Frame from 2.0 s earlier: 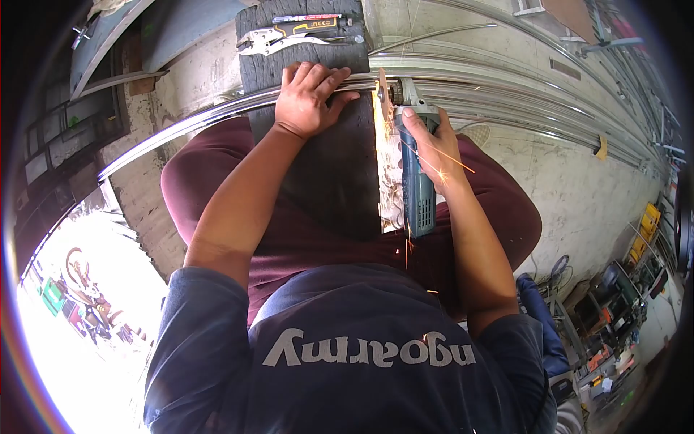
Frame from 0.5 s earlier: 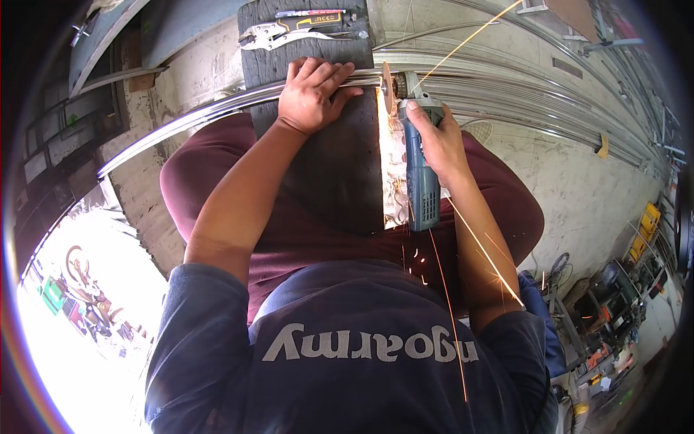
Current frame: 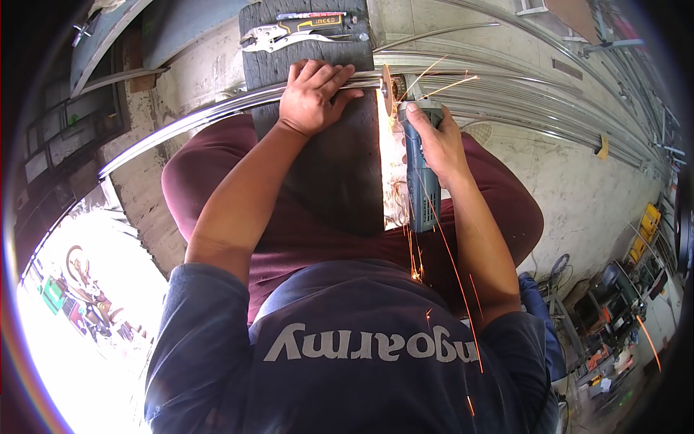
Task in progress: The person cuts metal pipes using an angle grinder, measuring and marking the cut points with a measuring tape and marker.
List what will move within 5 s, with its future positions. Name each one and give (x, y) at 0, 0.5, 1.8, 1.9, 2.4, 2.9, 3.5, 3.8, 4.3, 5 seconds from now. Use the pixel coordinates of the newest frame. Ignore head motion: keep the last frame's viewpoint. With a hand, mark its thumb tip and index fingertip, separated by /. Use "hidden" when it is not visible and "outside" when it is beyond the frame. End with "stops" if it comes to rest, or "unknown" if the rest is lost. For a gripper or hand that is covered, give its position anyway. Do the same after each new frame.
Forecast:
blue angle grinder: (421, 158) (423, 158) (423, 156) (431, 154) (463, 156) (438, 162) (422, 144) (418, 136) (453, 129) (529, 151)
shorter steel pipe: (233, 101) (233, 101) (232, 99) (233, 99) (223, 107) (223, 145) (220, 113) (221, 96) (200, 107) (63, 117)
steel template pipe: (233, 109) (234, 108) (233, 107) (234, 106) (226, 106) (227, 130) stops
left hand: (358, 94)/(355, 68) (360, 94)/(352, 69) (357, 95)/(352, 68) (358, 94)/(351, 68) (355, 93)/(338, 54) (361, 169)/(338, 121) (363, 96)/(331, 49) (352, 57)/(332, 18) (229, 97)/(209, 102) unknown
right hand: (409, 105)/(415, 110) (410, 105)/(415, 112) (408, 101)/(414, 110) (418, 102)/(423, 108) (447, 136)/(453, 120) (422, 152)/(439, 126) (406, 131)/(445, 98) (404, 124)/(444, 95) (441, 106)/(454, 101) (546, 128)/(546, 130)

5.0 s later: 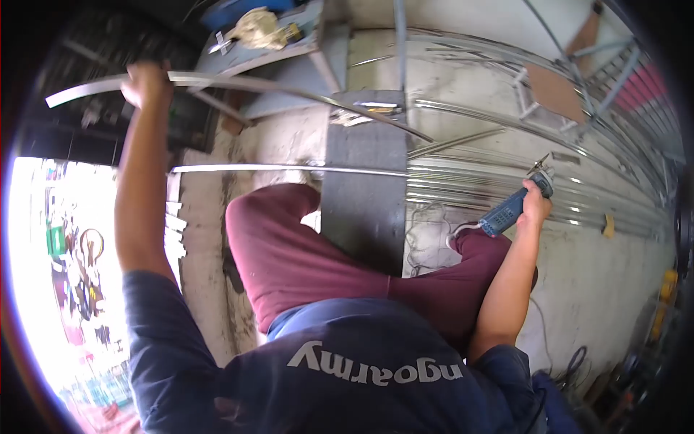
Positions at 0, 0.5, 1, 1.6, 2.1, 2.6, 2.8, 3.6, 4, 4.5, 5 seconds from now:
blue angle grinder: (516, 202) (512, 214) (496, 211) (473, 212) (456, 213) (444, 196) (444, 199) (488, 196) (508, 193) (477, 193) (450, 202)
shorter steel pipe: (222, 80) (396, 102) (336, 150) (326, 151) (326, 152) (330, 136) (333, 133) (306, 153) (320, 186) (192, 262) (183, 265)
left hand: (146, 61)/(150, 67) (445, 167)/(440, 142) (391, 151)/(390, 140) (410, 163)/(414, 141) (402, 162)/(405, 139) (406, 129)/(402, 103) (409, 123)/(404, 97) (416, 170)/(407, 159) (472, 213)/(470, 192) (262, 264)/(261, 264) (203, 262)/(205, 263)
right hand: (525, 178)/(527, 182) (523, 191)/(526, 194) (502, 183)/(506, 187) (465, 197)/(480, 181) (448, 198)/(471, 175) (437, 187)/(467, 170) (436, 189)/(464, 176) (501, 169)/(495, 168) (510, 167)/(498, 170) (477, 171)/(470, 172) (442, 175)/(437, 183)

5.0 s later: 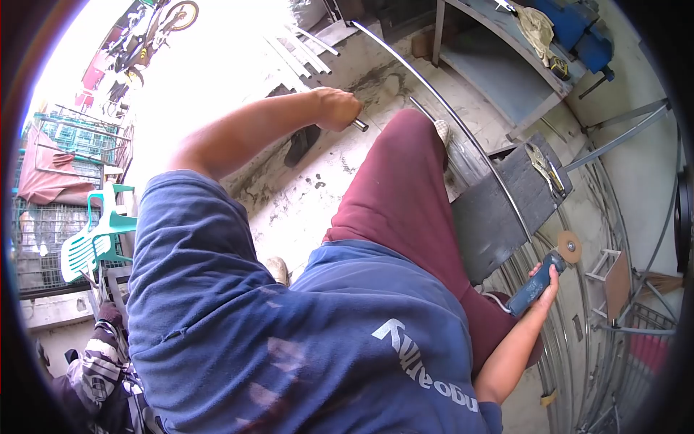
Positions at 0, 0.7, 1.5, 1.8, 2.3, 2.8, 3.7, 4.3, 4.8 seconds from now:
blue angle grinder: (539, 282) (517, 276) (499, 237) (500, 237) (499, 238) (498, 241) (498, 238) (499, 235) (499, 242)
shorter steel pipe: (314, 98) (273, 76) stops
steel pipe offcut: (551, 244) (551, 244) (551, 244) (551, 244) (551, 244) (555, 250) (547, 257) (551, 240) (560, 262)
left hand: (340, 118)/(338, 120) (267, 107)/(262, 99) (352, 71)/(342, 52) (514, 141)/(538, 128) (568, 236)/(569, 234) (515, 227)/(529, 220) (521, 234)/(525, 230) (526, 232)/(526, 227) (515, 235)/(517, 231)
right hand: (554, 264)/(543, 262) (517, 271)/(515, 258) (492, 248)/(508, 241) (494, 260)/(511, 248) (496, 270)/(507, 254) (504, 256)/(501, 253) (507, 253)/(501, 245) stops

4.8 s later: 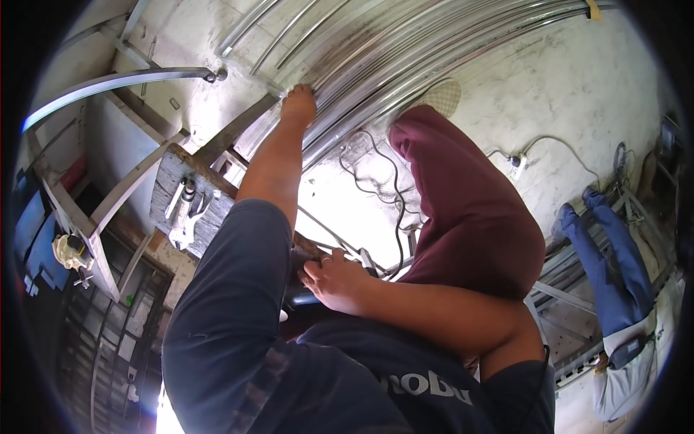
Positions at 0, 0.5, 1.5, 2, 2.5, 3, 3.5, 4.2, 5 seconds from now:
long steel pipe: hidden hidden (416, 122) (441, 100) (352, 236) (353, 396) (344, 425) (341, 372) (321, 360)
left hand: (310, 101)/(304, 92) (335, 83)/(329, 81) (426, 57)/(405, 48) (239, 237)/(229, 219) (287, 364)/(286, 374) (312, 408)/(310, 421) (334, 433)/(308, 414) (310, 386)/(298, 382) (239, 389)/(244, 390)
right hand: (315, 289)/(307, 274) (311, 302)/(309, 276) (371, 140)/(373, 138) (364, 126)/(371, 126) (279, 268)/(266, 266) (332, 391)/(321, 391) (333, 407)/(321, 399) (401, 356)/(393, 341) (263, 361)/(263, 348)

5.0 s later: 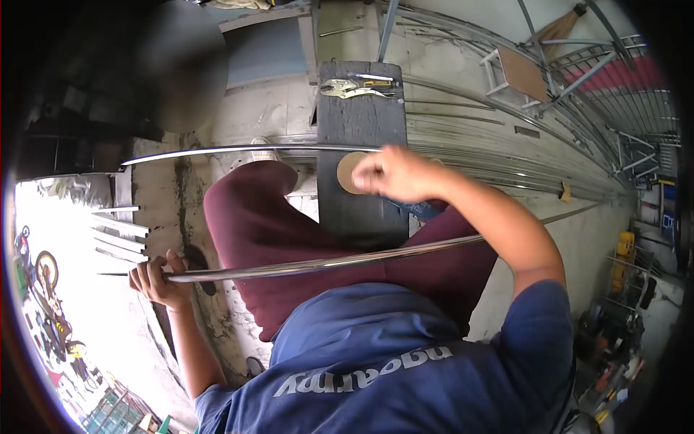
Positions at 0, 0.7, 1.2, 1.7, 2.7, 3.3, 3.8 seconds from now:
long steel pipe: (363, 258) (362, 250) (361, 254) (366, 257) (351, 265) (309, 241) (349, 236)
marker pen: (374, 77) (363, 74) (377, 96) (476, 159) (473, 196) (500, 213) (430, 226)
left hand: (167, 247)/(163, 262) (168, 216)/(166, 235) (174, 232)/(170, 245) (190, 255)/(179, 255) (192, 255)/(187, 274) (115, 229)/(114, 244) (156, 241)/(143, 253)
right hand: (358, 181)/(360, 177) (377, 77)/(375, 74) (382, 103)/(381, 96) (469, 166)/(470, 153) (468, 200)/(474, 194) (483, 223)/(502, 221) (428, 233)/(441, 226)

